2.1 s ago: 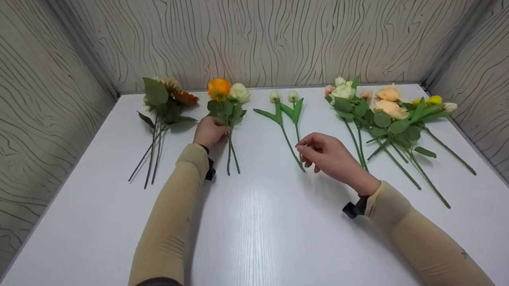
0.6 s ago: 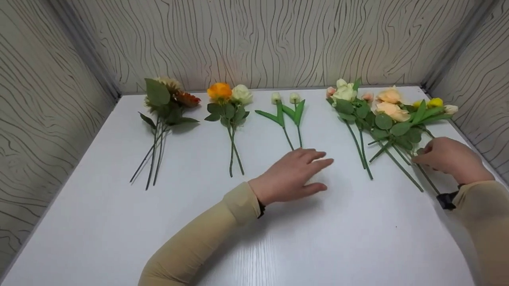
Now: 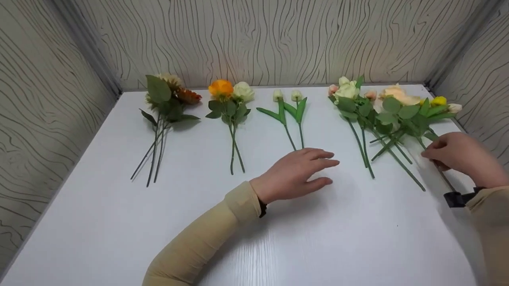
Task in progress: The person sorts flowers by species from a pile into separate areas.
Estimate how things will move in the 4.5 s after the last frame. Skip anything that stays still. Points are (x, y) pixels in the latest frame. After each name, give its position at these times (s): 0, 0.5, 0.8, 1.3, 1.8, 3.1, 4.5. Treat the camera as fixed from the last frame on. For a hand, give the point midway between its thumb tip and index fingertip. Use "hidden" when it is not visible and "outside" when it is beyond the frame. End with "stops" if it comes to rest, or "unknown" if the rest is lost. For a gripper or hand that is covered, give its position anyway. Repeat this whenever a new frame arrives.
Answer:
large peach rose: (414, 131) (308, 104) (283, 107) (270, 97) (279, 97) (235, 113) (234, 114)
yellow tulip: (422, 118) (422, 118) (422, 118) (422, 118) (422, 118) (422, 118) (411, 124)
left hand: (340, 179) (313, 139) (299, 134) (283, 122) (287, 128) (242, 133) (354, 194)
right hand: (430, 161) (331, 144) (303, 150) (290, 169) (288, 169) (295, 155) (407, 136)

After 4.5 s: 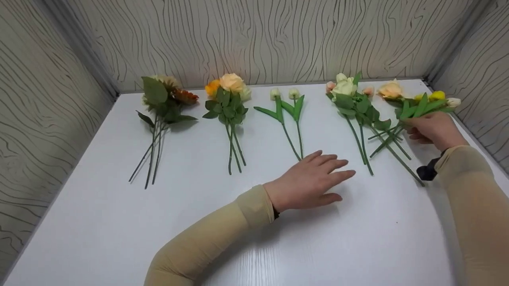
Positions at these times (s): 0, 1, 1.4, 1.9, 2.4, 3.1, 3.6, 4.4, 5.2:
yellow tulip: (409, 119) (408, 104) (326, 103) (305, 105) (303, 110) (289, 121) stops
left hand: (352, 192) (333, 169) (315, 154) (310, 159) (309, 161) (287, 140) (294, 145) (360, 185) (341, 172)
right hand: (406, 132) (401, 118) (328, 125) (309, 129) (309, 129) (298, 134) (315, 127) (400, 133) (396, 119)

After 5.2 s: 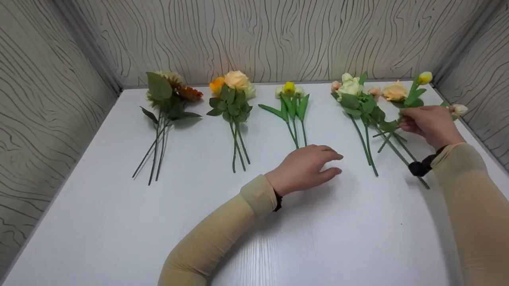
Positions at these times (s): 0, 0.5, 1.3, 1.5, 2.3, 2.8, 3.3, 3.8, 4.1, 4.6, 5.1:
yellow and white tulip: (404, 111) (324, 96) (310, 102) (308, 105) (306, 120) (305, 123) (308, 120) stops
white tulip with pink blush: (447, 112) (447, 112) (447, 112) (447, 112) (447, 112) (447, 112) (447, 112) (422, 121) (420, 120) (413, 99) (303, 113)
left hand: (346, 172) (320, 146) (314, 152) (313, 152) (301, 129) (303, 132) (330, 154) (357, 177) (361, 183) (347, 164) (301, 126)
right hand: (402, 120) (327, 115) (314, 120) (314, 122) (313, 128) (314, 130) (368, 114) (417, 129) (411, 128) (404, 111) (311, 133)

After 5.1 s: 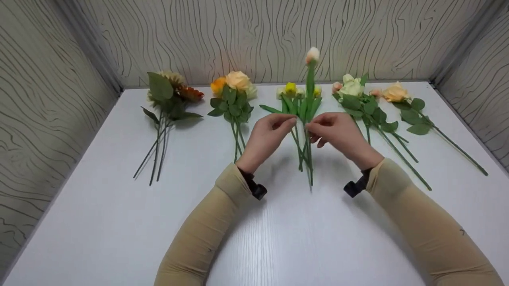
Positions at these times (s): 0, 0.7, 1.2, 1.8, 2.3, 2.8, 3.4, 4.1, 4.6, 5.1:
white tulip with pink blush: (308, 115) (287, 118) (301, 112) (305, 123) stops
small peach rose: (431, 124) (431, 124) (431, 124) (431, 124) (431, 124) (432, 125) (434, 121) (317, 100) (281, 109) (276, 105)
left hand: (303, 127) (296, 125) (292, 120) (292, 132) (319, 144) (366, 187) (365, 187) (306, 128) (293, 127) (284, 122)
right hand: (313, 134) (294, 156) (305, 138) (312, 138) (358, 120) (446, 134) (446, 141) (329, 129) (296, 141) (288, 158)

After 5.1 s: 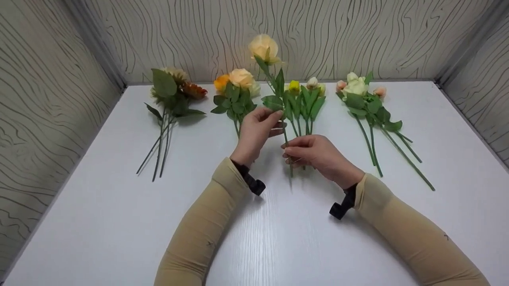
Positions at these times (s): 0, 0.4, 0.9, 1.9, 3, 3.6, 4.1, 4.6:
small peach rose: (281, 103) (280, 100) (242, 101) (242, 112) stops
white rose: (382, 127) (382, 127) (382, 127) (382, 127) (383, 128) (388, 122) (321, 98) (284, 94)
left hand: (288, 120) (288, 120) (245, 118) (238, 123) (369, 172) (358, 158) (326, 124) (298, 118)
right hand: (291, 156) (293, 150) (312, 142) (319, 141) (406, 158) (407, 155) (337, 146) (304, 160)

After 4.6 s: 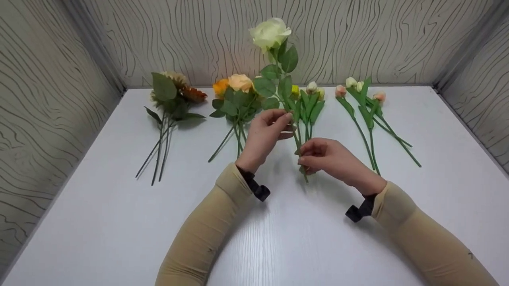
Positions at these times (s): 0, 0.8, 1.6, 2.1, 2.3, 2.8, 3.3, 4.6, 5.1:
white rose: (285, 99) (239, 100) (238, 113) stops
left hand: (298, 122) (252, 118) (249, 133) (248, 130) (248, 133) (248, 132) (245, 133) (343, 179) (339, 167)
right hand: (304, 164) (308, 158) (306, 162) (306, 163) (306, 163) (305, 164) (305, 164) (375, 149) (371, 144)

